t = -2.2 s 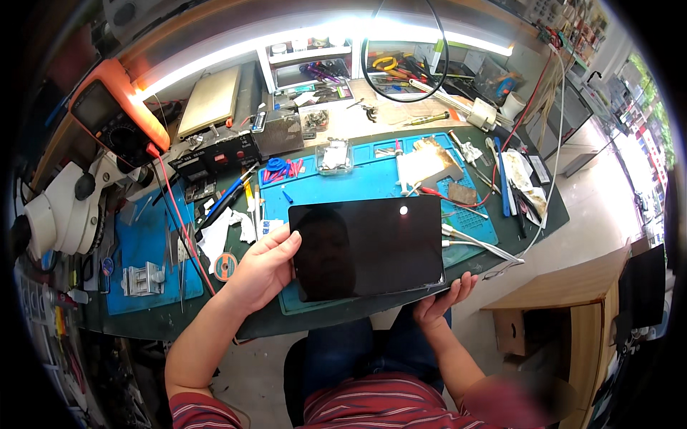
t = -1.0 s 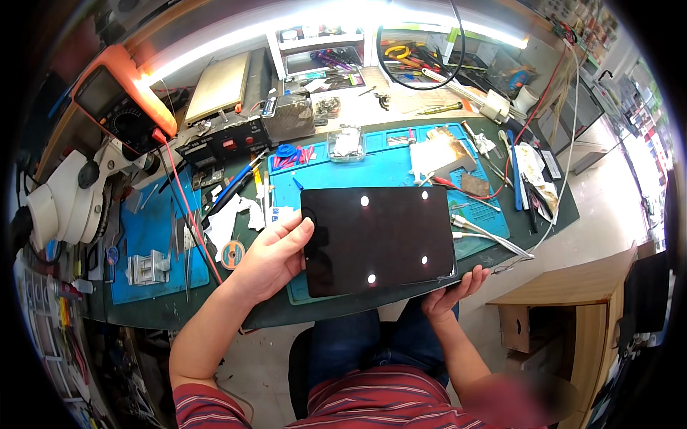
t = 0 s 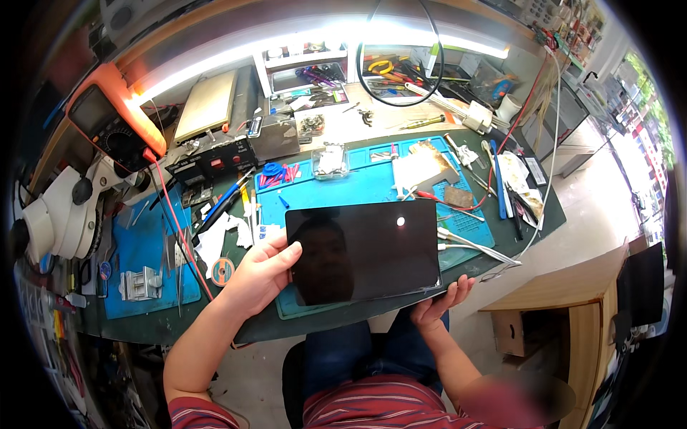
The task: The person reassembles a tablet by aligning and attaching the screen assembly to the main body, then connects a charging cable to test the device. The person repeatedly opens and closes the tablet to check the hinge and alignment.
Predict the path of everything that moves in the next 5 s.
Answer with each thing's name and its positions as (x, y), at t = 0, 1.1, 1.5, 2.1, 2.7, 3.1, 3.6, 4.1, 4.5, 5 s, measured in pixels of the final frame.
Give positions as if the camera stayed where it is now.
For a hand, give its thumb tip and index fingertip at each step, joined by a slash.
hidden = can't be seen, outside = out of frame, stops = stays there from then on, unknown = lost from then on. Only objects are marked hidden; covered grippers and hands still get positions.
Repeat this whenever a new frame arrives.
black tablet screen panel: (364, 252) (346, 244) stops
left hand: (296, 246)/(314, 228) (269, 230)/(289, 215) (275, 235)/(291, 218) (273, 232)/(290, 218) (273, 231)/(288, 218) (272, 231)/(288, 221) (269, 230)/(288, 220) (270, 229)/(289, 224) (275, 231)/(292, 225) (277, 233)/(293, 226)
right hand: (426, 299)/(455, 283) (421, 238)/(418, 218) (419, 227)/(412, 213) (416, 229)/(413, 211) (416, 230)/(415, 210) (417, 231)/(415, 211) stops

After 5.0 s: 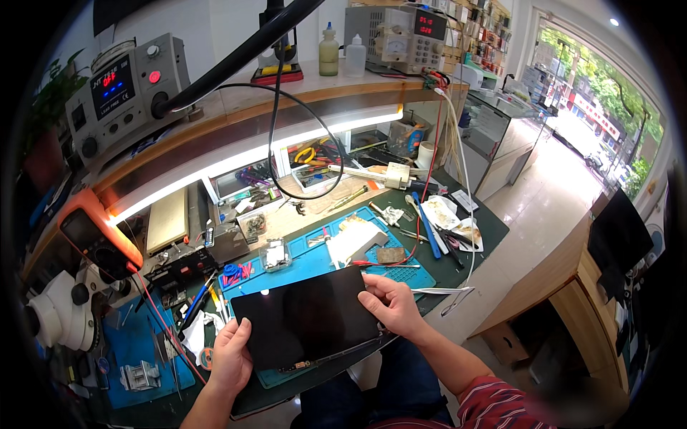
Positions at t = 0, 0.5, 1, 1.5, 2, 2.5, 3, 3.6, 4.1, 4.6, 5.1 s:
black tablet screen panel: (306, 317) (306, 318) (309, 320) (310, 321) (313, 326) (319, 342) (322, 345) (324, 345) (322, 342) stops
left hand: (244, 321)/(256, 313) (246, 318)/(261, 319) (258, 327)/(267, 317) (261, 331)/(269, 317) (262, 331)/(271, 320) (267, 349)/(277, 340) (270, 354)/(280, 345) (273, 352)/(284, 344) (274, 347)/(283, 341) (273, 345)/(282, 335) (271, 337)/(282, 327)
right hand: (360, 297)/(358, 281) (364, 294)/(361, 279) (367, 291)/(361, 276) (367, 290)/(362, 276) (383, 248)/(376, 240) (333, 275)/(328, 267) (313, 300)/(311, 297) (305, 303)/(303, 303) (303, 301)/(302, 299) stops

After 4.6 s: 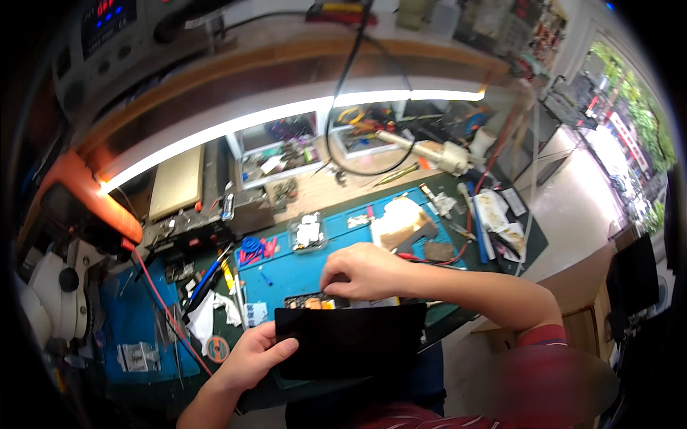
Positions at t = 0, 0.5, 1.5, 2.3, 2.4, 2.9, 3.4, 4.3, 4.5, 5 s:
left hand: (296, 341)/(306, 327) (295, 333)/(307, 319) (294, 332)/(307, 318) stops

